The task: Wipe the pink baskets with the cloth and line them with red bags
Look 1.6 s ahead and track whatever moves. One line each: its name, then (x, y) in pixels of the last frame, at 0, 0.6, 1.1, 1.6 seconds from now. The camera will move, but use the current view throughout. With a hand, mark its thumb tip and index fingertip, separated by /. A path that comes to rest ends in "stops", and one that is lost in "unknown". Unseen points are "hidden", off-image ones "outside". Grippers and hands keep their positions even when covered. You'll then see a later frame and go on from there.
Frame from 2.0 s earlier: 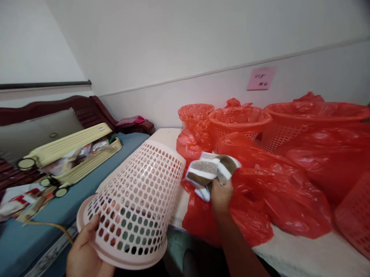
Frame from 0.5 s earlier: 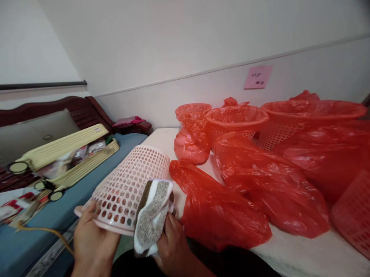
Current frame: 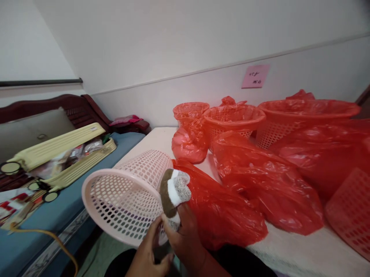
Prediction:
pale pink perforated basket: (132, 196) (138, 199) (127, 193) (123, 192)
brown and white striped cloth: (175, 192) (190, 171) (149, 214) (147, 223)
left hand: (166, 243)/(162, 215) (131, 225)/(129, 214) (107, 206)/(111, 196) (94, 206)/(98, 194)
right hand: (168, 216)/(170, 193) (180, 192)/(180, 178) (150, 238)/(142, 221) (147, 248)/(139, 227)

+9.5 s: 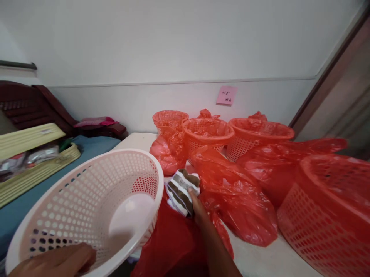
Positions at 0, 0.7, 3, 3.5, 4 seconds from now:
pale pink perforated basket: hidden (105, 206) (92, 228) stops
red plastic bag: (176, 239) (169, 249) hidden hidden (252, 223)
right hand: (189, 188)/(186, 188) (180, 243)/(175, 226) unknown

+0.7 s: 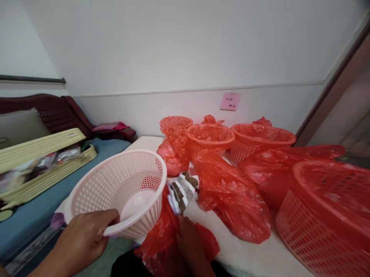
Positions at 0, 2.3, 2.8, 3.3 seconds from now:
pale pink perforated basket: (120, 194) (115, 203) stops
red plastic bag: (171, 239) hidden hidden (224, 203)
left hand: (98, 234)/(112, 231) (187, 271)/(182, 202) outside/(221, 231) (166, 183)/(171, 177)

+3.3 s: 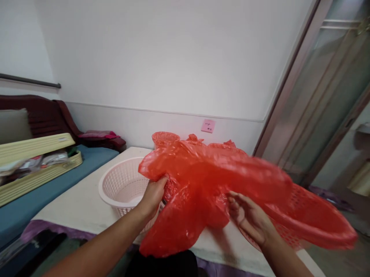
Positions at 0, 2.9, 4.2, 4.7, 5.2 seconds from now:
red plastic bag: (199, 185) (170, 222) hidden hidden (104, 153)
right hand: (241, 194)/(233, 195) (223, 243)/(217, 241) unknown

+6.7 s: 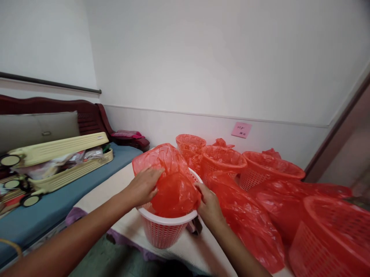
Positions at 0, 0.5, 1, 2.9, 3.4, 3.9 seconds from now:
red plastic bag: (168, 181) (168, 185) (166, 185) (166, 193) (167, 191) (165, 196)
left hand: (155, 186)/(164, 177) (146, 197)/(142, 206) (152, 192)/(156, 193) unknown
right hand: (196, 194)/(191, 186) (203, 187)/(195, 182) (203, 185)/(196, 182) (204, 197)/(201, 193) (206, 194)/(204, 187) (202, 203)/(203, 189)

